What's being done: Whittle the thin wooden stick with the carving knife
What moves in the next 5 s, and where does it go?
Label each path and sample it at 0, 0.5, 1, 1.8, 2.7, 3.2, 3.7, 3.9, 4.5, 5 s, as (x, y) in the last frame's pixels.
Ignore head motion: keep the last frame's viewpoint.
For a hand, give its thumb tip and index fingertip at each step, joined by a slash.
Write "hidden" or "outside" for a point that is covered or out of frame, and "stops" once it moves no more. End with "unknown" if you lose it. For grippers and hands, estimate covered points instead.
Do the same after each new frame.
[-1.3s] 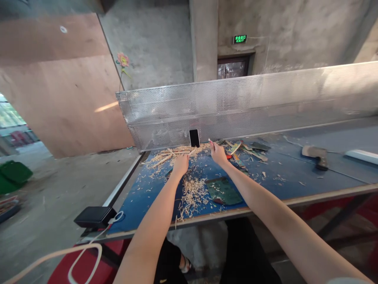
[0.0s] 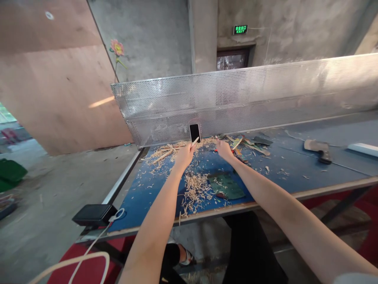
thin wooden stick: (194, 144) (193, 143) (194, 146) (197, 149) (193, 149) (193, 145) (196, 149) (193, 153) (195, 149) (195, 149)
small carving knife: (216, 142) (200, 147) (199, 149) (213, 136) (197, 151) (197, 147) (206, 143) (210, 141) (205, 149) (203, 149)
left hand: (194, 145)/(193, 147) (192, 146)/(192, 146) (193, 148)/(194, 151) (197, 151)/(196, 156) (192, 151)/(192, 155) (194, 147)/(194, 152) (194, 153)/(194, 156) (192, 156)/(193, 157) (194, 152)/(193, 156) (194, 152)/(194, 154)
right hand: (215, 139)/(213, 144) (199, 147)/(199, 151) (197, 149)/(198, 153) (210, 140)/(209, 144) (196, 152)/(197, 157) (197, 149)/(198, 150) unknown

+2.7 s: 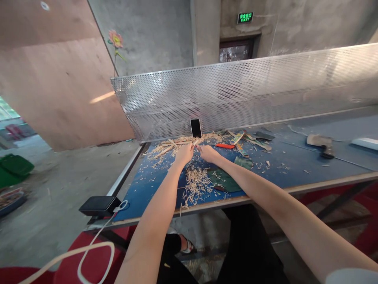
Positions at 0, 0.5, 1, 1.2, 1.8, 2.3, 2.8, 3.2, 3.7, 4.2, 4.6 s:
small carving knife: (198, 147) (198, 143) (207, 138) (211, 136) (206, 144) (204, 145) (200, 147) (201, 146) (198, 143) (215, 139) (210, 138)

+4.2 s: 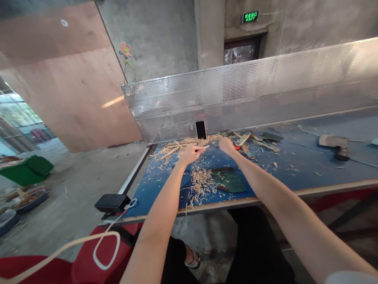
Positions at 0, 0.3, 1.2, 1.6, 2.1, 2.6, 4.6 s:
thin wooden stick: (203, 148) (203, 146) (203, 150) (203, 148) (201, 144) (201, 143) (194, 138)
small carving knife: (220, 140) (215, 139) (207, 147) (213, 145) (205, 147) (203, 148) (215, 138)
left hand: (205, 148)/(203, 154) (202, 151)/(203, 155) (204, 151)/(205, 153) (203, 154)/(200, 155) (200, 150)/(198, 152) (201, 149)/(198, 153) (194, 148)/(193, 149)
right hand: (216, 141)/(218, 142) (213, 137)/(214, 146) (205, 144)/(210, 150) (208, 140)/(212, 146) (204, 146)/(206, 153) (204, 149)/(204, 152) (216, 137)/(215, 145)

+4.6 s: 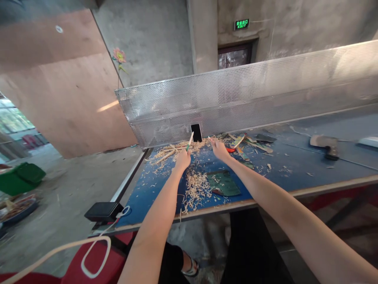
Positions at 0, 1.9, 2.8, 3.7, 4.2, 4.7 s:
thin wooden stick: (190, 141) hidden (196, 147) stops
small carving knife: (210, 140) (224, 133) (202, 148) (208, 142) (214, 142) (200, 152)
right hand: (211, 140)/(211, 148) (221, 138)/(222, 138) (201, 149)/(203, 154) (210, 143)/(210, 143) (213, 140)/(212, 145) (199, 153)/(197, 152)

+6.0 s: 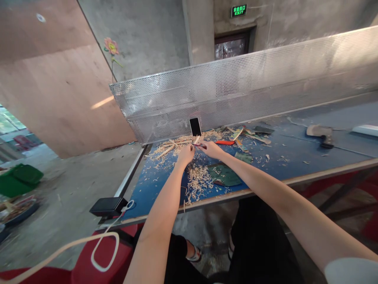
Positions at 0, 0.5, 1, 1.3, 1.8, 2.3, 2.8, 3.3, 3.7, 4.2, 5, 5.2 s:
small carving knife: (200, 146) (209, 138) (201, 146) (202, 143) (221, 132) (199, 145) (203, 140) (203, 140) (204, 140) (220, 130) (207, 140) (205, 139)
right hand: (198, 148)/(195, 146) (208, 140)/(207, 142) (200, 147)/(199, 148) (200, 146)/(200, 147) (216, 132)/(217, 135) (197, 146)/(198, 148) (201, 141)/(201, 143) (201, 141)/(201, 143) (201, 141)/(202, 143) (219, 130)/(220, 134) (205, 140)/(207, 143) (203, 140)/(205, 144)

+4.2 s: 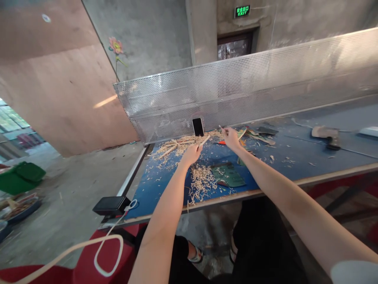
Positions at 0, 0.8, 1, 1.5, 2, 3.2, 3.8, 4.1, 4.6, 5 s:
small carving knife: (223, 130) (209, 140) (208, 139) (204, 145) (205, 145) hidden (203, 147) (204, 145) (218, 137) (209, 140)
right hand: (222, 130)/(223, 134) (208, 140)/(210, 143) (206, 140)/(208, 144) (202, 145)/(204, 150) (204, 145)/(205, 150) unknown

